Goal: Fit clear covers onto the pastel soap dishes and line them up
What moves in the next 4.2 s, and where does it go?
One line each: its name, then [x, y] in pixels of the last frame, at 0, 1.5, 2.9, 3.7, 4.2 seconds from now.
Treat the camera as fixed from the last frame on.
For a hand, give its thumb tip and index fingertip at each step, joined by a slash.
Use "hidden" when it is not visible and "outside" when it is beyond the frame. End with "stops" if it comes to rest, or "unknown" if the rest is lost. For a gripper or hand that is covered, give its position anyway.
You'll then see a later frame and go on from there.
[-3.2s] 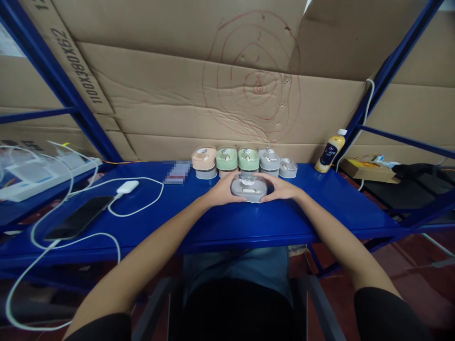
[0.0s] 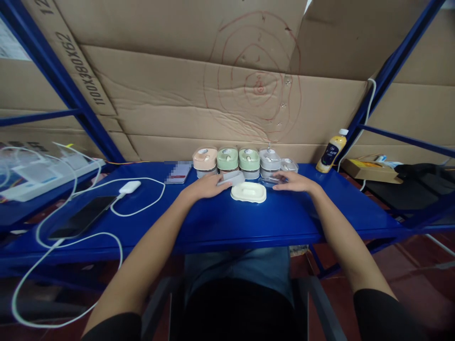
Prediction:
gray slotted soap dish tray: hidden [253, 190] [252, 193] [263, 197] [314, 179]
clear soap dish cover: [274, 178] [270, 175] [252, 188] [263, 193] [314, 176]
white soap dish base: [249, 193] [249, 193] [252, 201] [262, 205] [313, 184]
right hand: [272, 188]/[269, 177] [267, 183]/[266, 172] [253, 204]/[247, 182] [264, 210]/[259, 185] [311, 183]/[319, 172]

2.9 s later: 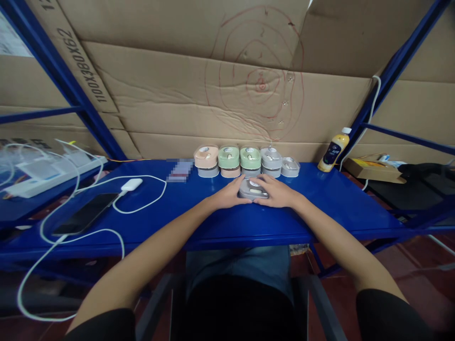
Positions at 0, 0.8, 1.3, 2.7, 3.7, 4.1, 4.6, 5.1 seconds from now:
gray slotted soap dish tray: [253, 191] [267, 196] [318, 178] [308, 168] stops
clear soap dish cover: [253, 187] [265, 192] [317, 175] [306, 164] stops
white soap dish base: [253, 200] [264, 203] [315, 183] hidden [306, 174] stops
gray slotted soap dish tray: [290, 169] [290, 169] [290, 169] [292, 177] [256, 194] [254, 187] [243, 181] [256, 192]
clear soap dish cover: [290, 165] [290, 165] [290, 165] [292, 172] [265, 178] [276, 176] [277, 178] [275, 173]
white soap dish base: hidden hidden hidden [292, 186] [256, 204] [256, 199] stops
left hand: [252, 203]/[248, 175] [252, 206]/[250, 176] [250, 201]/[250, 177] [250, 200]/[250, 180] [252, 208]/[253, 174] [252, 195]/[252, 190] [242, 189]/[239, 184] [254, 204]/[255, 183]
right hand: [254, 202]/[248, 180] [265, 209]/[261, 184] [313, 182]/[322, 172] [284, 173]/[294, 169] [267, 190]/[263, 174] [276, 183]/[273, 176] [278, 189]/[274, 177] [273, 185]/[269, 170]

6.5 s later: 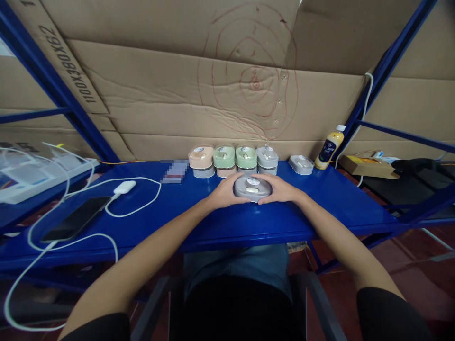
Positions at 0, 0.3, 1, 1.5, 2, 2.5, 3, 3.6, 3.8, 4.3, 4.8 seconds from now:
gray slotted soap dish tray: [252, 189] [254, 181] [303, 157] stops
clear soap dish cover: [252, 185] [254, 176] [303, 153] stops
gray slotted soap dish tray: [267, 158] [267, 158] [267, 158] [267, 158] [267, 158] [268, 155] [286, 147] [248, 168] [246, 168] [236, 182] [238, 190]
clear soap dish cover: [267, 152] [267, 152] [267, 152] [267, 152] [267, 153] [268, 151] [262, 153] [250, 156] [250, 155] [271, 161] [273, 160]
white soap dish base: hidden hidden hidden hidden hidden hidden [286, 152] [249, 173] [247, 173] [237, 192] [238, 201]
left hand: [250, 201]/[245, 173] [250, 194]/[241, 161] [241, 183]/[238, 166] [242, 185]/[240, 170] [241, 186]/[241, 172] [241, 186]/[240, 173] [242, 187]/[241, 174] [240, 183]/[248, 175] [241, 183]/[245, 172] [231, 200]/[237, 173] [229, 208]/[240, 184]
right hand: [258, 205]/[250, 175] [260, 196]/[255, 164] [296, 159]/[313, 150] [277, 161]/[287, 142] [266, 167]/[267, 151] [279, 159]/[277, 149] [301, 150]/[301, 142] [266, 163]/[261, 152] [265, 162]/[261, 155] [280, 161]/[278, 165] [282, 160]/[284, 163]

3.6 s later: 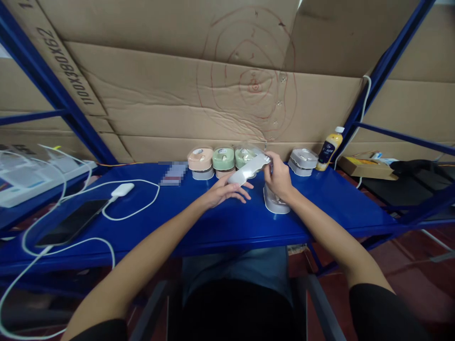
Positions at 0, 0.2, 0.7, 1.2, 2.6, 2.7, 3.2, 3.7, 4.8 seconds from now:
gray slotted soap dish tray: [248, 170] [246, 170] [236, 184] [238, 193] [241, 197] [241, 197] [242, 196] [239, 197] [268, 173]
clear soap dish cover: [250, 158] [250, 157] [271, 164] [273, 163] [242, 180] [240, 178] [225, 172] stops
white soap dish base: [250, 176] [247, 176] [237, 195] [237, 204] [237, 208] stops
left hand: [240, 185]/[248, 178] [241, 185]/[245, 174] [231, 202]/[237, 175] [229, 210]/[239, 186] [233, 184]/[240, 177] [230, 180]/[237, 175] [220, 172]/[224, 176] [222, 174]/[225, 178] [230, 171]/[230, 174]
right hand: [266, 165]/[261, 154] [265, 164]/[260, 157] [280, 163]/[278, 167] [282, 161]/[284, 165] [247, 191]/[246, 171] [245, 199]/[246, 170] [247, 214]/[241, 188] [245, 211]/[237, 199] [273, 178]/[268, 174]

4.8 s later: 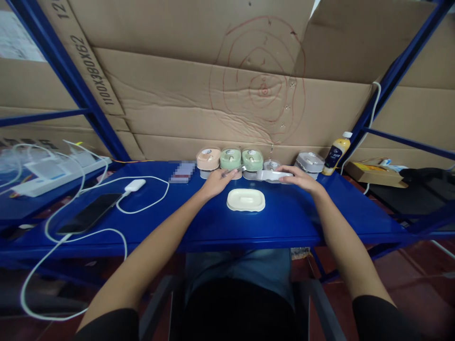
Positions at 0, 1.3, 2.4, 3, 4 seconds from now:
gray slotted soap dish tray: [274, 175] [245, 196] stops
clear soap dish cover: [232, 171] [235, 170] [246, 177] [246, 190] [247, 191]
left hand: [237, 171]/[236, 174] [240, 173]/[235, 167] [246, 187]/[242, 171] [244, 208]/[246, 184] [246, 210]/[247, 187]
right hand: [279, 180]/[274, 176] [251, 212]/[243, 188] [259, 191]/[261, 171] [249, 209]/[246, 182] [252, 212]/[246, 183]

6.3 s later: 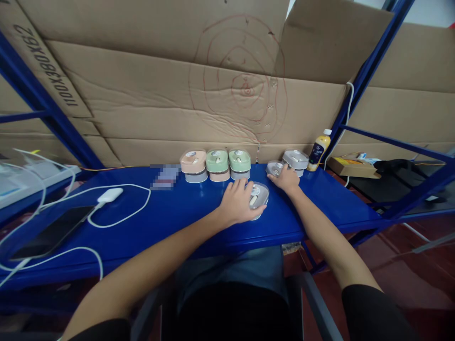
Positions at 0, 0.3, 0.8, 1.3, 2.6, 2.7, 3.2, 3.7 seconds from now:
gray slotted soap dish tray: [256, 199] [254, 197] [253, 195] [241, 196] [225, 184] [224, 184] [240, 193] [245, 197]
clear soap dish cover: [256, 194] [254, 193] [253, 192] [241, 190] [260, 180] [260, 181] [262, 173] [246, 189]
white soap dish base: [257, 212] [256, 208] [248, 208] [241, 207] [240, 201] [240, 201] [240, 201] [244, 206]
left hand: [263, 206]/[253, 188] [260, 204]/[252, 188] [262, 207]/[253, 187] [239, 211]/[238, 177] [222, 193]/[221, 190] [221, 195]/[220, 191] [236, 204]/[238, 193] [243, 211]/[237, 175]
right hand: [268, 176]/[285, 168] [273, 175]/[283, 167] [275, 171]/[279, 172] [242, 204]/[238, 180] [257, 188]/[261, 177] [256, 188]/[261, 178] [256, 178]/[263, 172] [246, 202]/[241, 181]

